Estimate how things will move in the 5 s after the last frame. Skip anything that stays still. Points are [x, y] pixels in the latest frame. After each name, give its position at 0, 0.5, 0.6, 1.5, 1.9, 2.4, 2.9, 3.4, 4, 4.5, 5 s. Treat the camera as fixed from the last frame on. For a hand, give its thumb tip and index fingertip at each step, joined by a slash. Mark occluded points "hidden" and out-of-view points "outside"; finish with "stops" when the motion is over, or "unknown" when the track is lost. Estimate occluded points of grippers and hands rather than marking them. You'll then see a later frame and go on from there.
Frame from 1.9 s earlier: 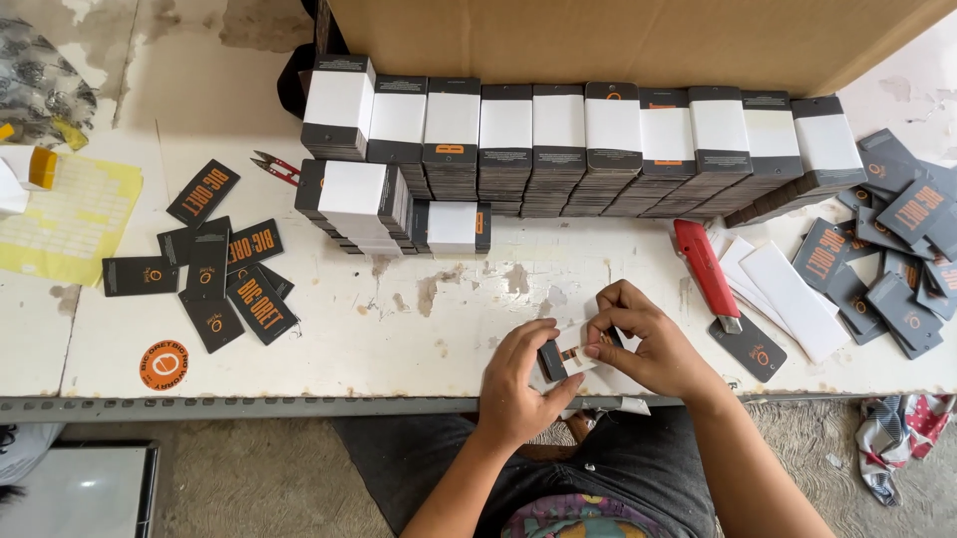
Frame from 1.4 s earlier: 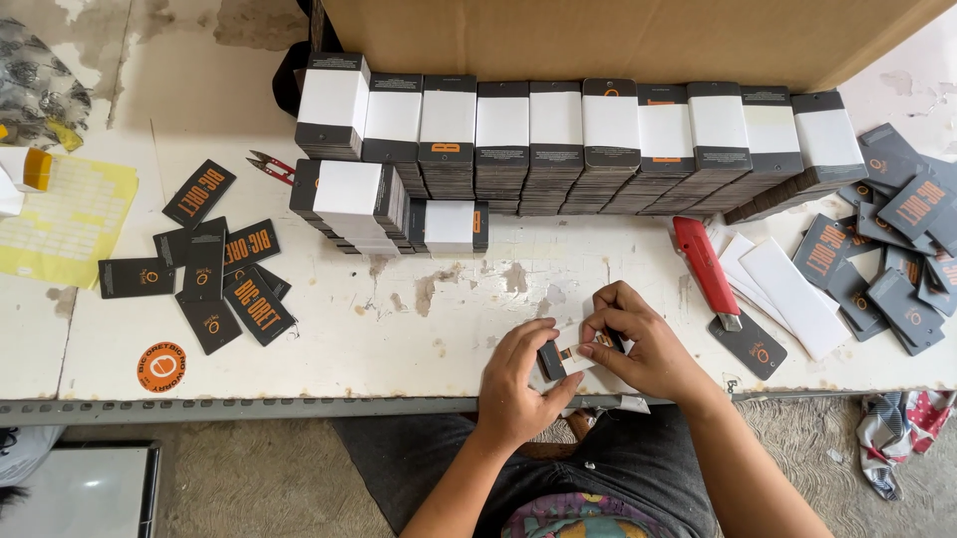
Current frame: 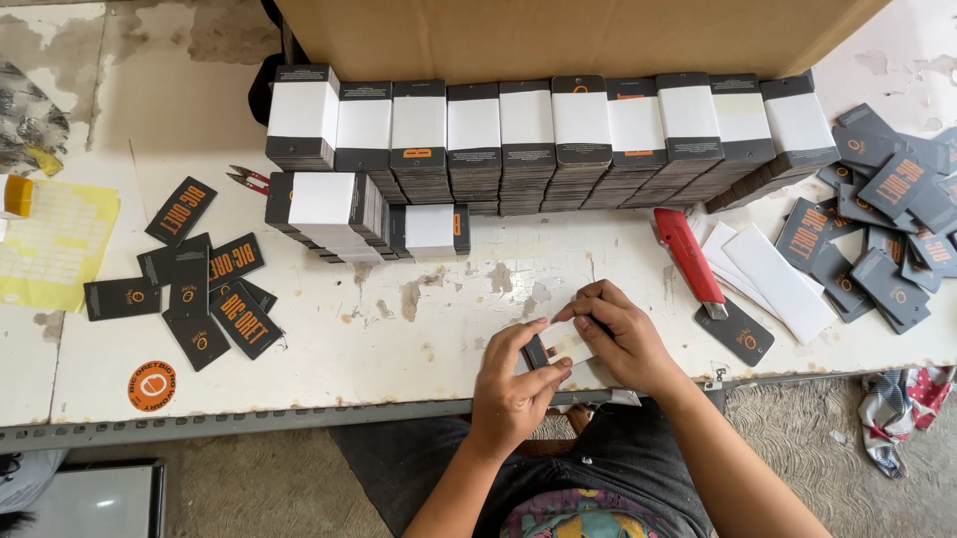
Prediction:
left hand: [568, 370]/[568, 362] [568, 369]/[552, 345] [567, 369]/[560, 339] [567, 369]/[564, 358] [564, 369]/[563, 365] [545, 361]/[578, 355] [552, 362]/[572, 357] [562, 371]/[554, 337] [566, 391]/[526, 307] [550, 379]/[536, 324] [524, 345]/[526, 342]
right hand: [579, 320]/[561, 315] [576, 324]/[559, 317] [583, 320]/[560, 315] [581, 334]/[552, 321] [574, 327]/[554, 318] [576, 314]/[563, 313] [577, 315]/[563, 314] [580, 352]/[566, 311] [569, 365]/[565, 316] [573, 370]/[564, 321] [594, 331]/[573, 304]

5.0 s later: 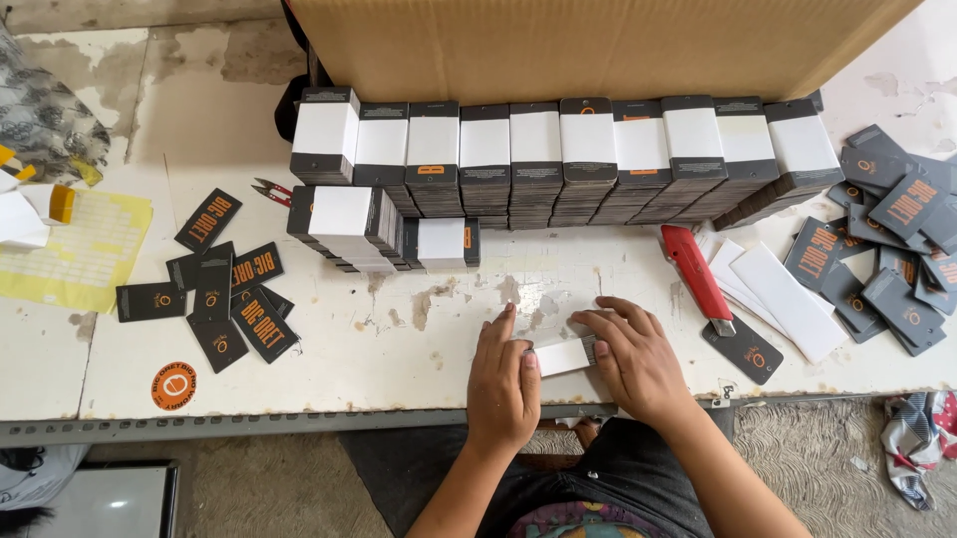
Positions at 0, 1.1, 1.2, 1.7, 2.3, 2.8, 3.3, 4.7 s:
bundle of black tags with white paper band: [561, 356] [560, 357] [561, 357] [565, 373] [550, 383] [553, 386] [554, 387] [430, 234]
left hand: [528, 356]/[531, 353] [520, 348]/[531, 315] [510, 364]/[531, 320] [531, 380]/[537, 358] [539, 415]/[532, 357] [540, 422]/[536, 362] [536, 421]/[537, 364] [315, 255]/[276, 216]
right hand: [598, 344]/[578, 317] [598, 339]/[574, 315] [603, 345]/[577, 313] [604, 382]/[579, 351] [551, 417]/[572, 338] [554, 416]/[554, 357] [554, 415]/[552, 358] [458, 259]/[474, 227]

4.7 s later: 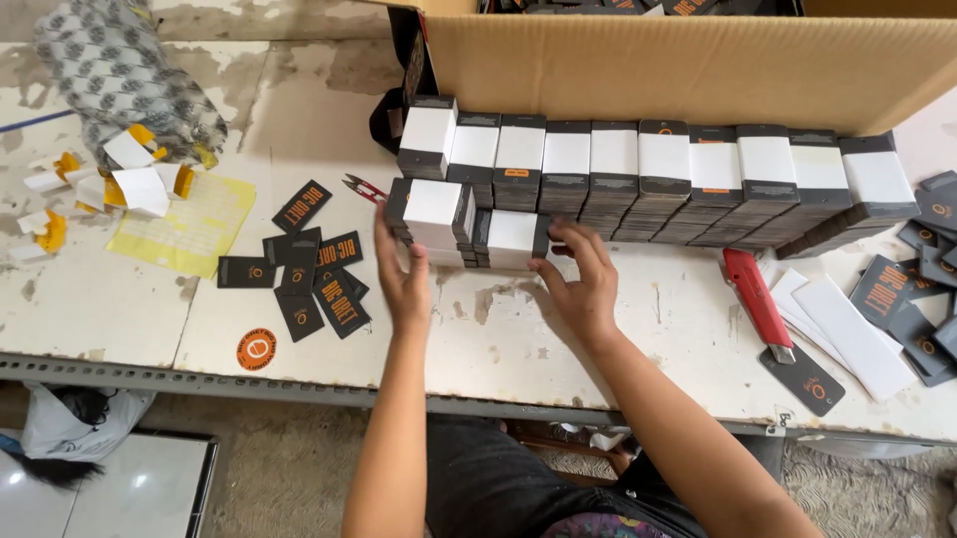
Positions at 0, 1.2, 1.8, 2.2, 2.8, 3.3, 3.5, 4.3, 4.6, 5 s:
left hand: [414, 238]/[379, 203] [459, 239]/[400, 210] [438, 239]/[401, 216] [441, 239]/[407, 214] [471, 241]/[397, 219] [475, 242]/[392, 214] [474, 243]/[393, 217] [480, 244]/[388, 215] [410, 242]/[404, 207] [386, 257]/[403, 237]
right hand: [534, 257]/[553, 228] [537, 256]/[555, 229] [540, 255]/[547, 235] [538, 252]/[543, 230] [538, 251]/[543, 230] [538, 250]/[543, 228] [538, 250]/[543, 228] [536, 251]/[557, 224] [535, 261]/[560, 227] [574, 347]/[579, 326]

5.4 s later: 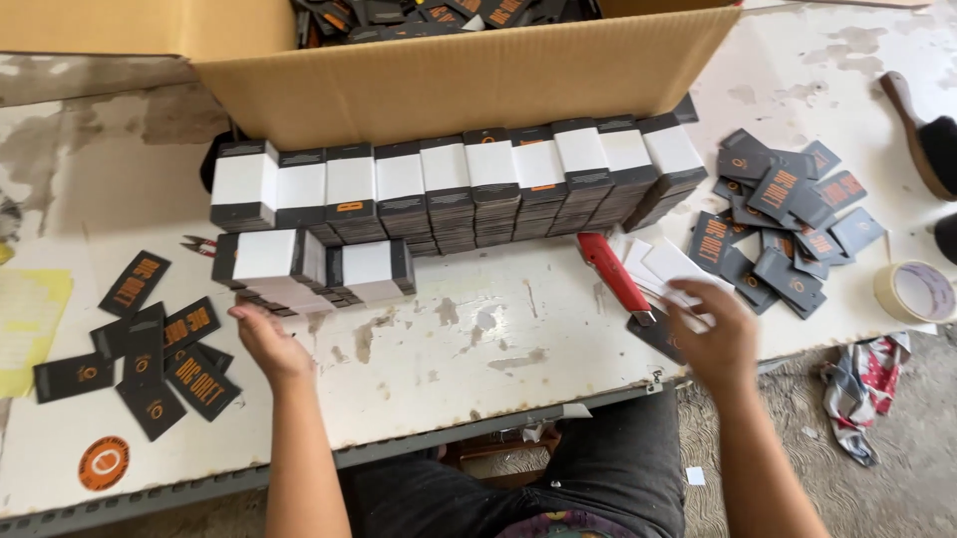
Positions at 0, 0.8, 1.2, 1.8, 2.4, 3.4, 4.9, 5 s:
small stack of unbanded black tags with orange logo: hidden [631, 339] [549, 370] [547, 379] [461, 339] [476, 334] [500, 333] [497, 335]
left hand: [232, 318]/[267, 329] [480, 364]/[493, 335] [548, 349]/[578, 361] [521, 330]/[580, 387] [444, 309]/[477, 312] [441, 302]/[488, 316] [472, 322]/[488, 290] [475, 320]/[481, 285]
right hand: [669, 303]/[671, 287] [645, 327]/[633, 343] [594, 354]/[572, 331] [565, 363]/[566, 343] [636, 329]/[621, 322] [770, 241]/[772, 218] [517, 362]/[517, 340] [514, 360]/[514, 337]

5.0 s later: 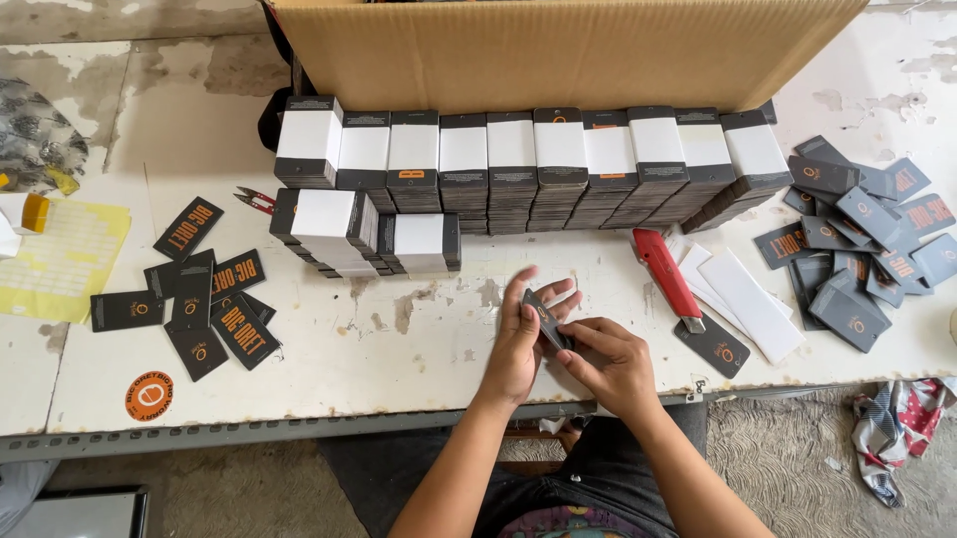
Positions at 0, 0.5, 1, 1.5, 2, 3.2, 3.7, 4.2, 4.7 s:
small stack of unbanded black tags with orange logo: [546, 323] [550, 335] [576, 346] [569, 337] [570, 328] [568, 329] [567, 329] [573, 340] [577, 348]
left hand: [526, 305]/[534, 271] [538, 301]/[534, 259] [579, 357]/[590, 322] [584, 356]/[589, 324] [578, 343]/[590, 320] [576, 343]/[586, 316] [582, 350]/[586, 310] [584, 361]/[592, 325] [585, 369]/[594, 339]
right hand: [560, 351]/[562, 328] [540, 392]/[583, 351] [568, 381]/[593, 362] [556, 400]/[577, 347] [795, 247]/[822, 224] [791, 276]/[805, 263] [581, 345]/[582, 330] [569, 425]/[578, 337] [567, 397]/[585, 346]

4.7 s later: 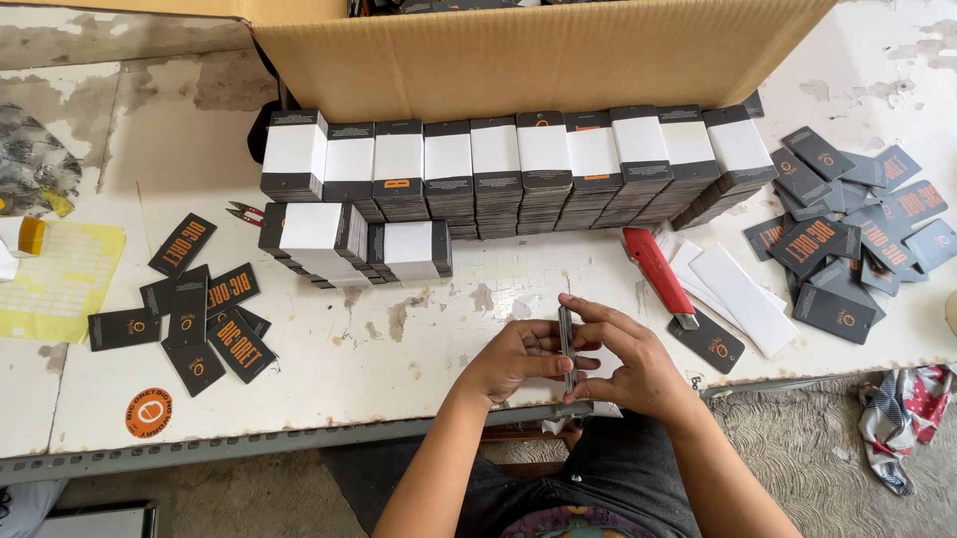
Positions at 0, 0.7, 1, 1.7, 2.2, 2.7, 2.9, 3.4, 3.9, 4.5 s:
small stack of unbanded black tags with orange logo: [567, 348] [566, 349] [568, 352] [557, 367] [563, 359] [565, 359] [561, 355] [563, 357] [559, 346] [560, 346]
left hand: [575, 369]/[584, 339] [577, 371]/[588, 350] [572, 374]/[588, 354] [563, 363]/[570, 338] [563, 343]/[575, 322] [573, 370]/[580, 329] [576, 368]/[579, 327] [579, 371]/[582, 339] [565, 354]/[579, 331] [565, 354]/[579, 329]
right hand: [558, 398]/[574, 346] [557, 401]/[572, 349] [556, 398]/[573, 343] [540, 414]/[565, 373] [550, 392]/[574, 364] [553, 394]/[578, 366] [550, 406]/[573, 361] [552, 401]/[575, 362] [769, 251]/[790, 228] [761, 258]/[792, 251]

